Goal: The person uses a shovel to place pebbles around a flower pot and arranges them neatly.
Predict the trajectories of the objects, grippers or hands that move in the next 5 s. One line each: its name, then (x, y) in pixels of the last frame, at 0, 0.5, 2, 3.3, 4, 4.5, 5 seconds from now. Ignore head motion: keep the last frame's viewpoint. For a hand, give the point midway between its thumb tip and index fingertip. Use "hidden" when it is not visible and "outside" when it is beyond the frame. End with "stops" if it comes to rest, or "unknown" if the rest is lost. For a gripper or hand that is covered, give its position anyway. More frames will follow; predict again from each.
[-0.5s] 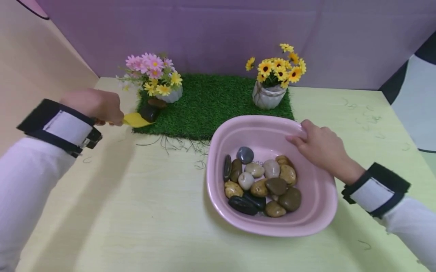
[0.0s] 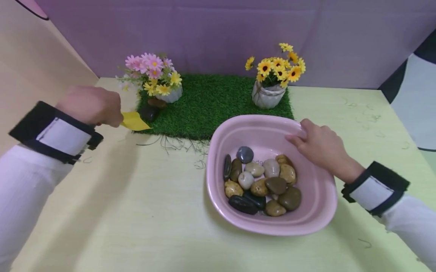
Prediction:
yellow toy shovel: hidden (155, 108) (223, 118) (246, 165) (260, 168) (260, 162) (260, 156)
beige oval pebble: (255, 169) (255, 169) (255, 169) (259, 161) (267, 169) (267, 161) (268, 160)
pale pinkish-grey pebble: (271, 168) (271, 168) (271, 168) (271, 168) (280, 166) (280, 162) (281, 157)

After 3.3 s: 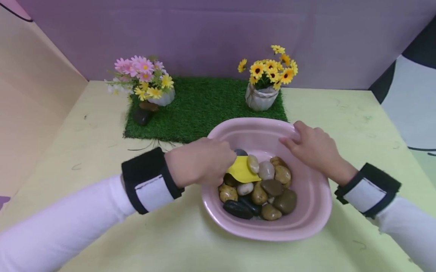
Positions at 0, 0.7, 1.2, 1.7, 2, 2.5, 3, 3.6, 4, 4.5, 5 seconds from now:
yellow toy shovel: (240, 168) (254, 171) (254, 165) (254, 159) (254, 160) (255, 170) (258, 174) (258, 170) (259, 171) (260, 170) (262, 161)
beige oval pebble: (253, 164) (262, 171) (261, 164) (262, 162) (262, 167) (262, 180) (264, 186) (266, 180) (268, 180) (268, 180) (267, 172)
pale pinkish-grey pebble: (266, 170) (274, 169) (274, 164) (275, 159) (275, 162) (277, 177) (282, 186) (279, 176) (281, 178) (281, 177) (283, 172)
left hand: (222, 172) (237, 179) (239, 173) (233, 169) (234, 169) (233, 174) (236, 174) (244, 166) (243, 170) (238, 170) (241, 165)

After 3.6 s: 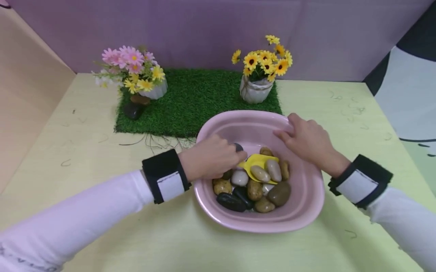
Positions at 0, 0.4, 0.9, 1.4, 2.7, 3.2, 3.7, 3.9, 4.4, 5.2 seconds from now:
yellow toy shovel: (252, 164) (254, 165) (254, 164) (256, 155) (260, 173) (263, 176) (254, 173) (249, 171) (232, 146) (191, 102)
beige oval pebble: (260, 174) (263, 174) (262, 174) (261, 166) (267, 186) (272, 186) (260, 186) (257, 183) (240, 157) (200, 109)
pale pinkish-grey pebble: (273, 170) (276, 171) (276, 171) (277, 165) (287, 191) (293, 188) (280, 185) (278, 183) (262, 156) (218, 103)
left hand: (238, 160) (237, 164) (232, 164) (235, 159) (241, 174) (242, 177) (232, 173) (225, 170) (204, 148) (164, 112)

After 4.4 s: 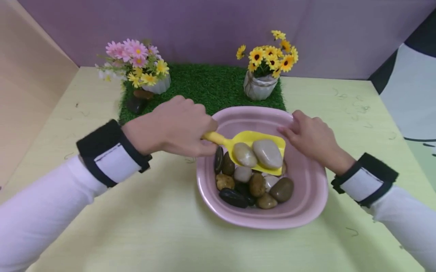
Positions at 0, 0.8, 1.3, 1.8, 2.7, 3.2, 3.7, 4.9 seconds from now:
yellow toy shovel: (236, 143) (196, 98) (168, 94) (151, 104) (147, 118) (148, 119) (148, 119) (152, 116)
beige oval pebble: (245, 154) (204, 104) (176, 98) (160, 107) (154, 117) (155, 119) (156, 117) (155, 109)
pale pinkish-grey pebble: (268, 153) (224, 98) (193, 91) (175, 101) (165, 111) (165, 112) (165, 109) (158, 102)
left hand: (208, 144) (168, 107) (145, 102) (132, 112) (135, 123) (133, 129) (141, 127) (146, 131)

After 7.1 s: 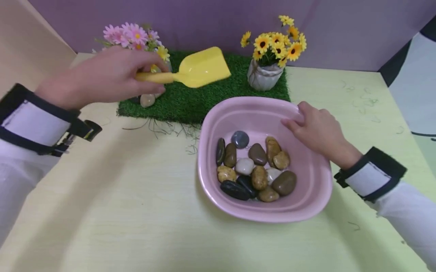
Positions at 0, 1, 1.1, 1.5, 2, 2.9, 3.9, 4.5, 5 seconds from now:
yellow toy shovel: (193, 73) (237, 127) (236, 128) (235, 125) (247, 141) (249, 145) (254, 150) (257, 152) (257, 151)
round blue-grey pebble: (240, 139) (240, 139) (240, 139) (245, 142) (259, 152) (261, 153) (268, 161) (271, 159) (271, 157)
dark brown teardrop pebble: (258, 154) (258, 154) (258, 154) (258, 154) (269, 158) (271, 158) (281, 166) (285, 164) (285, 161)
left hand: (168, 88) (216, 113) (215, 108) (220, 105) (230, 127) (236, 132) (239, 131) (238, 135) (240, 139)

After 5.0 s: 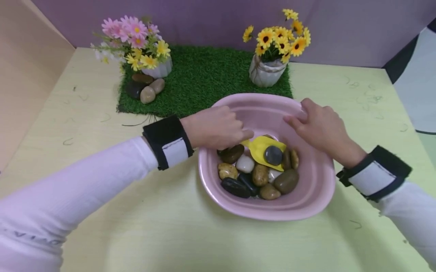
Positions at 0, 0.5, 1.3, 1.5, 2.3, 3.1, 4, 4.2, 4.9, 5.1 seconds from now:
yellow toy shovel: (260, 149) (260, 148) (265, 150) (265, 150) (267, 161) (265, 165) (239, 146) (232, 141) (211, 114) (206, 108)
round blue-grey pebble: (273, 155) (275, 155) (277, 158) (277, 157) (280, 164) (275, 168) (249, 143) (242, 138) (222, 112) (216, 105)
dark brown teardrop pebble: (287, 159) (289, 158) (292, 160) (292, 161) (301, 175) (295, 185) (274, 154) (267, 148) (249, 117) (243, 108)
left hand: (242, 137) (241, 139) (244, 142) (244, 142) (250, 154) (251, 156) (218, 141) (209, 137) (187, 116) (182, 110)

